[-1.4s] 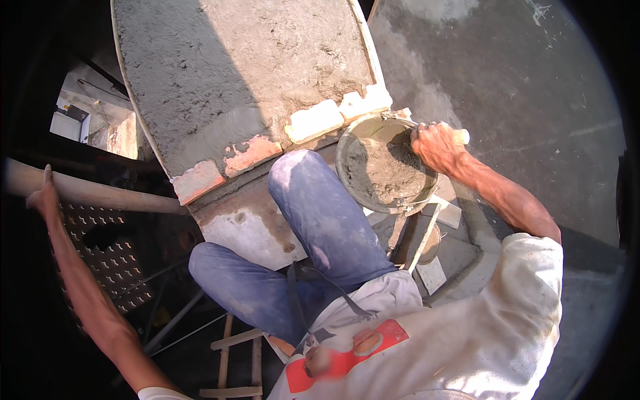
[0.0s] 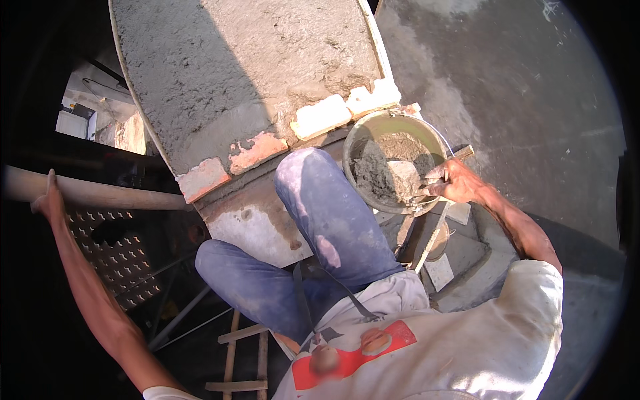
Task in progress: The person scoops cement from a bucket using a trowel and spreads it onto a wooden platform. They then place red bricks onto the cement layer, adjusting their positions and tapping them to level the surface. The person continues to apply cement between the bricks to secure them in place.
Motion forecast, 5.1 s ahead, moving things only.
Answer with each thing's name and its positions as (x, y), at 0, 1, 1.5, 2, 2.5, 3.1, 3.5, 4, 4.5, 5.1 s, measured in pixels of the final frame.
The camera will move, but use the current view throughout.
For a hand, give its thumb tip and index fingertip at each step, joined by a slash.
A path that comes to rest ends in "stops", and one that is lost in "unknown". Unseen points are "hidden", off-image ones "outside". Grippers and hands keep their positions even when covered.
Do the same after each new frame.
metal trowel with wooden handle: (405, 180) (390, 48) (393, 83) (365, 77) (363, 83) (358, 83) (297, 112) (389, 81) (418, 133) (398, 175)
left hand: (53, 169)/(41, 193) (54, 169)/(38, 191) (51, 173)/(39, 186) (51, 174)/(40, 186) (53, 173)/(38, 189) (52, 170)/(39, 183) (53, 169)/(38, 186) (54, 168)/(43, 181) stops
right hand: (430, 194)/(429, 181) (417, 76)/(424, 70) (412, 98)/(423, 101) (380, 92)/(391, 102) (390, 90)/(401, 89) (380, 92)/(393, 93) (326, 107)/(343, 101) (410, 90)/(424, 93) (461, 146)/(468, 139) (438, 190)/(444, 182)

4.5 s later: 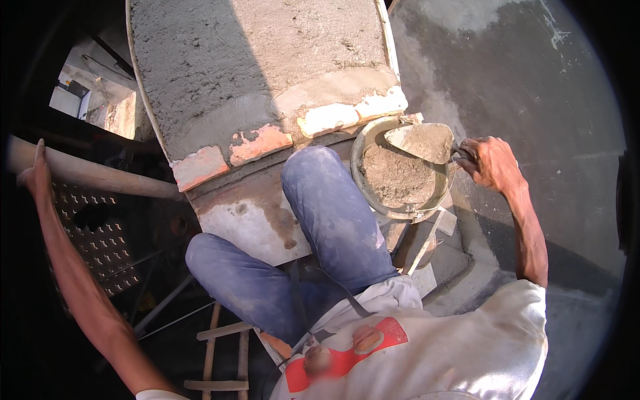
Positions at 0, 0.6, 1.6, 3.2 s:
metal trowel with wooden handle: (423, 142) (400, 181) (382, 92) (416, 74)
right hand: (464, 158)/(470, 152) (438, 199)/(444, 191) (419, 106)/(423, 100) (405, 145)/(417, 137)

